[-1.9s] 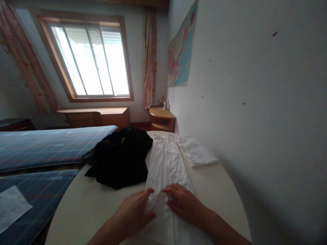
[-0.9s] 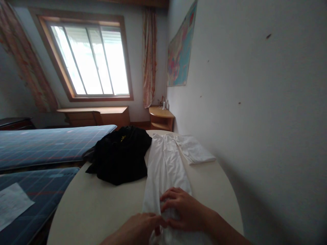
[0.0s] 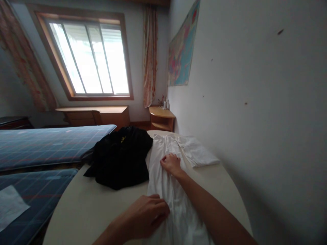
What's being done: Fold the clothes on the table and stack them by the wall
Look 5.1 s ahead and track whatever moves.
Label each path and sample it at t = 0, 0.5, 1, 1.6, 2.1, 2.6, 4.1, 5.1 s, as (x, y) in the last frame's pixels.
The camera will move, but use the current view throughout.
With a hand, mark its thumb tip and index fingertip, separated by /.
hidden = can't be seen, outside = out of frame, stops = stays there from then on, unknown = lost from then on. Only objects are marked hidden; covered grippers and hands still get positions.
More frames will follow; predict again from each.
white trousers: (169, 180) (169, 181) (169, 181) (170, 182) (171, 183) (172, 179) (167, 167) (168, 170)
left hand: (163, 217)/(168, 222) (163, 225)/(175, 230) (166, 232)/(175, 234) (168, 228)/(175, 229) (175, 243)/(183, 238) (175, 244)/(182, 225) (160, 225)/(169, 195) (170, 206)/(174, 207)
right hand: (162, 161)/(164, 161) (165, 157)/(165, 156) (164, 162)/(162, 161) (166, 168)/(164, 163) (174, 175)/(169, 171) (187, 230)/(179, 210) (169, 182)/(167, 175) (203, 216)/(186, 199)

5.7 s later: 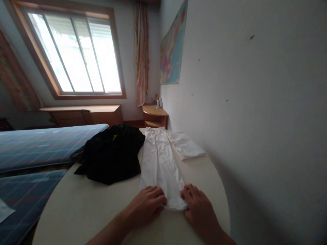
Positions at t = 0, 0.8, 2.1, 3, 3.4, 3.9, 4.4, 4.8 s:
white trousers: (159, 163) (159, 164) (157, 161) (157, 161) (158, 160) (158, 161) (159, 169) (161, 172)
left hand: (158, 206)/(165, 206) (166, 207)/(168, 209) (147, 187)/(149, 187) (159, 213)/(161, 205) (161, 211)/(165, 200) (160, 211)/(167, 208) (160, 219)/(167, 222) (160, 223)/(167, 191)
right hand: (192, 206)/(182, 199) (187, 205)/(179, 199) (159, 173)/(157, 169) (158, 175)/(156, 172) (159, 173)/(156, 170) (161, 177)/(157, 172) (159, 189)/(158, 187) (159, 160)/(161, 162)

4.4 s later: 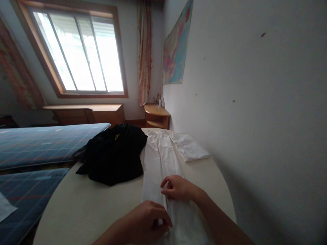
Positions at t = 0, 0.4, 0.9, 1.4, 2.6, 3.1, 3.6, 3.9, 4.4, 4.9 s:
white trousers: (162, 171) (164, 174) (163, 174) (163, 183) (162, 175) stops
left hand: (164, 224)/(171, 228) (164, 229)/(171, 195) (169, 239)/(173, 197) (167, 223)/(175, 210) (161, 212)/(168, 197) (160, 211)/(168, 198) (163, 210)/(172, 199) (162, 208)/(171, 196) (160, 207)/(166, 187) (161, 219)/(170, 194)
right hand: (163, 192)/(161, 189) (162, 162)/(164, 164) (159, 153)/(160, 152) (151, 170)/(152, 160) (157, 142)/(158, 140) (157, 140)/(156, 140) (146, 144)/(149, 140) (150, 147)/(154, 141) (151, 145)/(157, 140) (153, 153)/(155, 148)

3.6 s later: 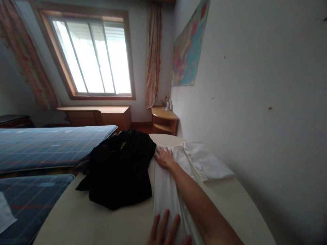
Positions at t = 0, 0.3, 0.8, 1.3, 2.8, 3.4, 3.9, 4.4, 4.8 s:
white trousers: (173, 195) (175, 197) (173, 193) (174, 198) (181, 212) (182, 219) (188, 216) (177, 194) (176, 197)
left hand: outside/(189, 238) outside/(188, 234) outside/(181, 219) outside/(187, 232) outside outside (163, 214)/(170, 209) (162, 196)/(166, 185) (158, 240)/(165, 241)
right hand: (154, 154)/(157, 149) (159, 159)/(163, 151) (160, 156)/(166, 150) (163, 167)/(165, 160) outside outside (212, 225)/(203, 219) (185, 195)/(180, 185) (192, 244)/(186, 241)

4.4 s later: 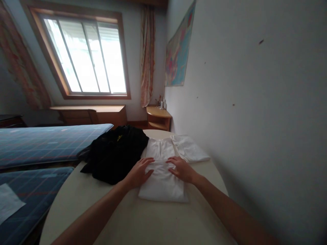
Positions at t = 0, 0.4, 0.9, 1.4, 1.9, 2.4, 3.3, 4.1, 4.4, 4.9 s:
white trousers: (162, 170) (161, 171) (163, 198) (162, 202) (163, 197) (160, 185) (162, 185) (164, 174) stops
left hand: (151, 171)/(155, 164) (147, 199)/(152, 199) outside/(155, 244) (151, 207)/(154, 197) (153, 176)/(155, 174) (152, 152)/(155, 152) (154, 155)/(155, 151) (147, 180)/(145, 173) (146, 191)/(147, 177) (143, 188)/(145, 182)
right hand: (169, 171)/(166, 164) (171, 199)/(167, 198) outside (167, 206)/(166, 197) (168, 173)/(166, 171) (165, 152)/(163, 148) (162, 156)/(161, 153) (160, 162)/(160, 155) (175, 171)/(177, 165) (183, 191)/(179, 188)

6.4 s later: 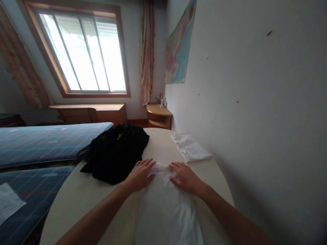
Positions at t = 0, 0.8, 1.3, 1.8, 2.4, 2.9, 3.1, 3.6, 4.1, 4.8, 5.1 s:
white trousers: (166, 199) (166, 188) (168, 193) (166, 197) (164, 198) (165, 199) (163, 201) (167, 199) (181, 167) (191, 146) (190, 146)
left hand: (153, 175)/(156, 164) (153, 153)/(155, 149) (148, 176)/(151, 173) (143, 212)/(150, 210) (159, 192)/(161, 176) (158, 188)/(158, 174) (153, 179)/(153, 172) (154, 177)/(155, 170) (154, 183)/(157, 171) (154, 185)/(158, 173) (154, 185)/(158, 173)
right hand: (171, 178)/(169, 167) (177, 153)/(175, 150) (186, 177)/(181, 174) (188, 214)/(180, 210) (160, 208)/(160, 181) (160, 213)/(161, 185) (162, 187)/(165, 177) (162, 180)/(162, 178) (178, 151)/(178, 148) (193, 136)/(196, 135) (190, 137)/(192, 134)

